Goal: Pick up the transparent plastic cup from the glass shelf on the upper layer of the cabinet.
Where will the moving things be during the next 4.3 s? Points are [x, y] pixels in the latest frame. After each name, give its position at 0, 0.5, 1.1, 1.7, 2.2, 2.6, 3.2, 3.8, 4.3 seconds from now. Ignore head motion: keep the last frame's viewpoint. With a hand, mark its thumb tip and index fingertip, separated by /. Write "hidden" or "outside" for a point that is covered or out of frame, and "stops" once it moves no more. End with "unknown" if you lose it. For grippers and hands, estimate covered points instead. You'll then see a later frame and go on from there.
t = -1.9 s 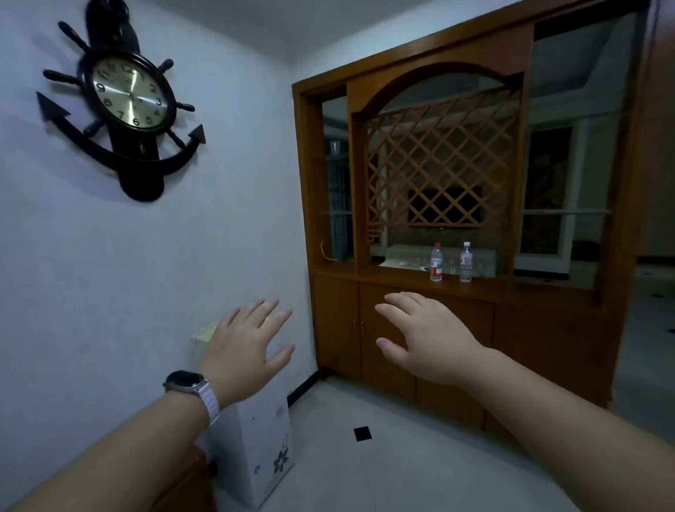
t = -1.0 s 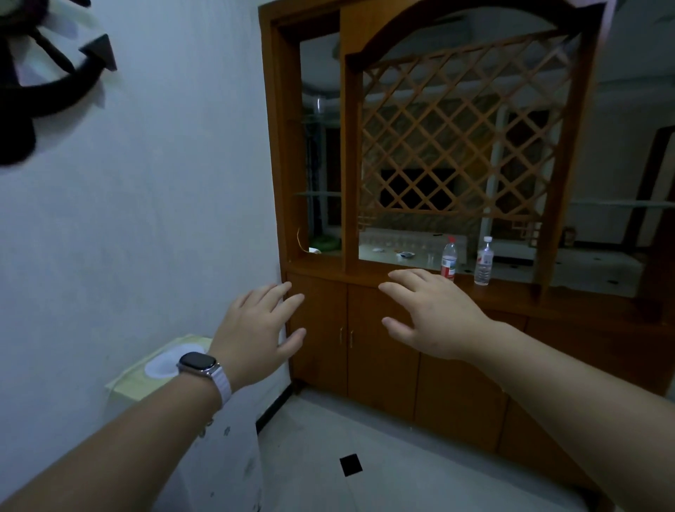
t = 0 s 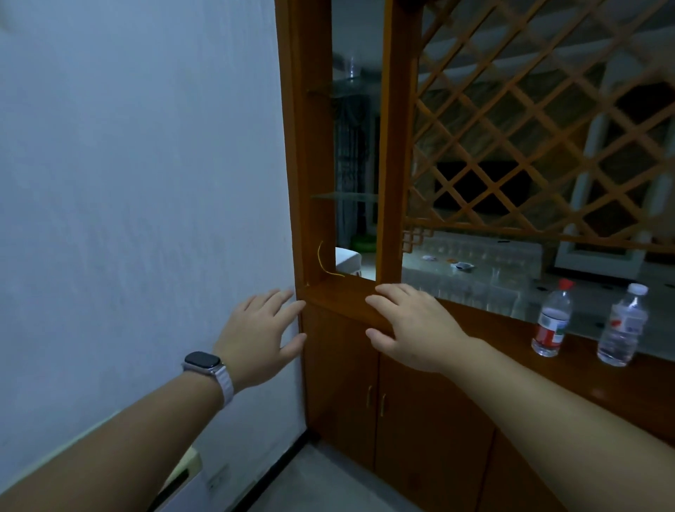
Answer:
transparent plastic cup: [350, 67] [350, 67] [350, 67] [350, 67] [350, 67] [350, 67] [347, 65] [345, 54] [331, 75]
left hand: [304, 334]/[298, 307] [284, 265]/[284, 251] [287, 228]/[287, 218] [315, 164]/[313, 150] [318, 91]/[319, 83] [320, 67]/[323, 63] [343, 56]/[340, 61] [342, 54]/[343, 55] [331, 82]/[333, 74]
right hand: [365, 327]/[364, 291] [326, 263]/[331, 244] [322, 231]/[328, 217] [333, 167]/[336, 151] [332, 90]/[336, 75] [338, 55]/[342, 58] [344, 58]/[359, 63] [348, 57]/[350, 58] [334, 82]/[332, 80]

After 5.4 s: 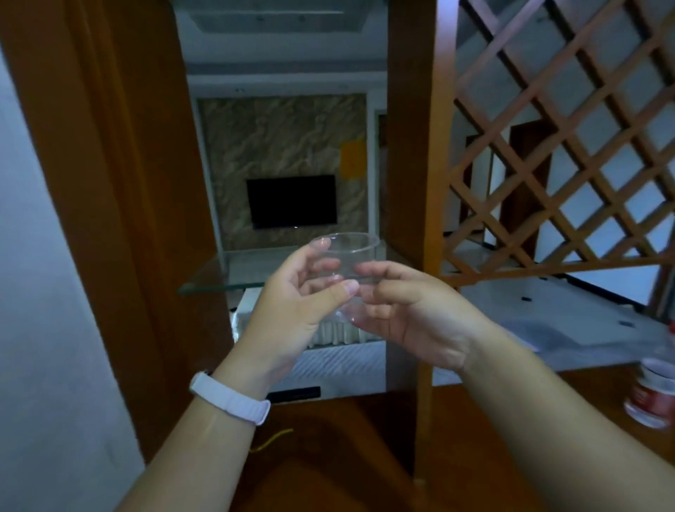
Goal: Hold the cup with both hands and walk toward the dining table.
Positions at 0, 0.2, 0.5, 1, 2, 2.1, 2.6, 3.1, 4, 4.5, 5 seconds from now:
transparent plastic cup: [349, 276] [414, 316] [561, 365] outside hidden hidden hidden hidden hidden hidden hidden
left hand: [352, 287]/[334, 241] [419, 336]/[400, 283] [576, 387]/[541, 325] outside unknown
right hand: [363, 300]/[350, 272] [431, 349]/[412, 318] [588, 403]/[560, 371] outside unknown

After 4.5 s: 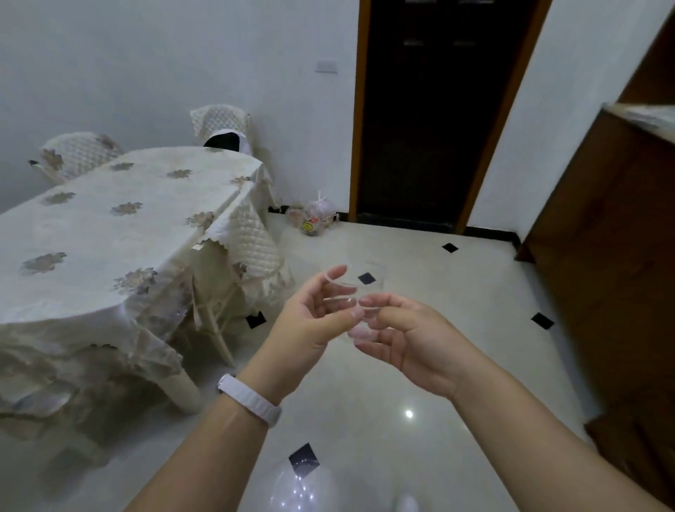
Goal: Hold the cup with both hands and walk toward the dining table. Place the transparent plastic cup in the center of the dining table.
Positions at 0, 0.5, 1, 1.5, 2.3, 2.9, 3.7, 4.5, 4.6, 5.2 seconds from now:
transparent plastic cup: [360, 299] [416, 192] [380, 166] [341, 127] [331, 100] [288, 95] [221, 90] [192, 99] [190, 104] [180, 138]
left hand: [358, 315]/[347, 270] [423, 199]/[406, 175] [383, 169]/[371, 154] [342, 128]/[337, 116] [333, 100]/[325, 92] [289, 98]/[282, 90] [224, 92]/[214, 86] [196, 100]/[184, 94] [194, 105]/[181, 99] [186, 137]/[175, 136]
right hand: [369, 327]/[356, 304] [424, 207]/[414, 197] [387, 176]/[381, 169] [345, 134]/[341, 132] [336, 105]/[330, 105] [292, 100]/[289, 96] [228, 95]/[221, 93] [197, 101]/[192, 100] [195, 106]/[190, 104] [188, 139]/[182, 141]

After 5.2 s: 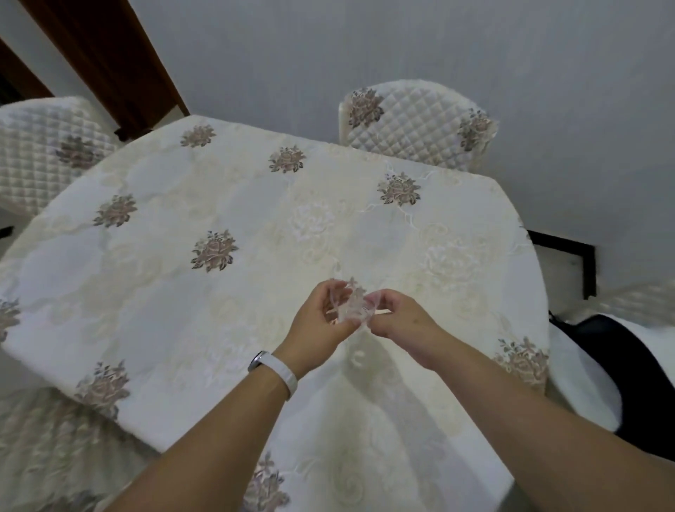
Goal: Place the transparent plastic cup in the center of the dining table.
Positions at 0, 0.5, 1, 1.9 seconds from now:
transparent plastic cup: [354, 302] [350, 323] [351, 330] [352, 339]
left hand: [361, 320]/[349, 287] [355, 344]/[346, 312] [359, 350]/[351, 313] [352, 369]/[343, 330]
right hand: [369, 323]/[360, 307] [366, 346]/[359, 328] [365, 353]/[357, 332] [364, 358]/[356, 334]

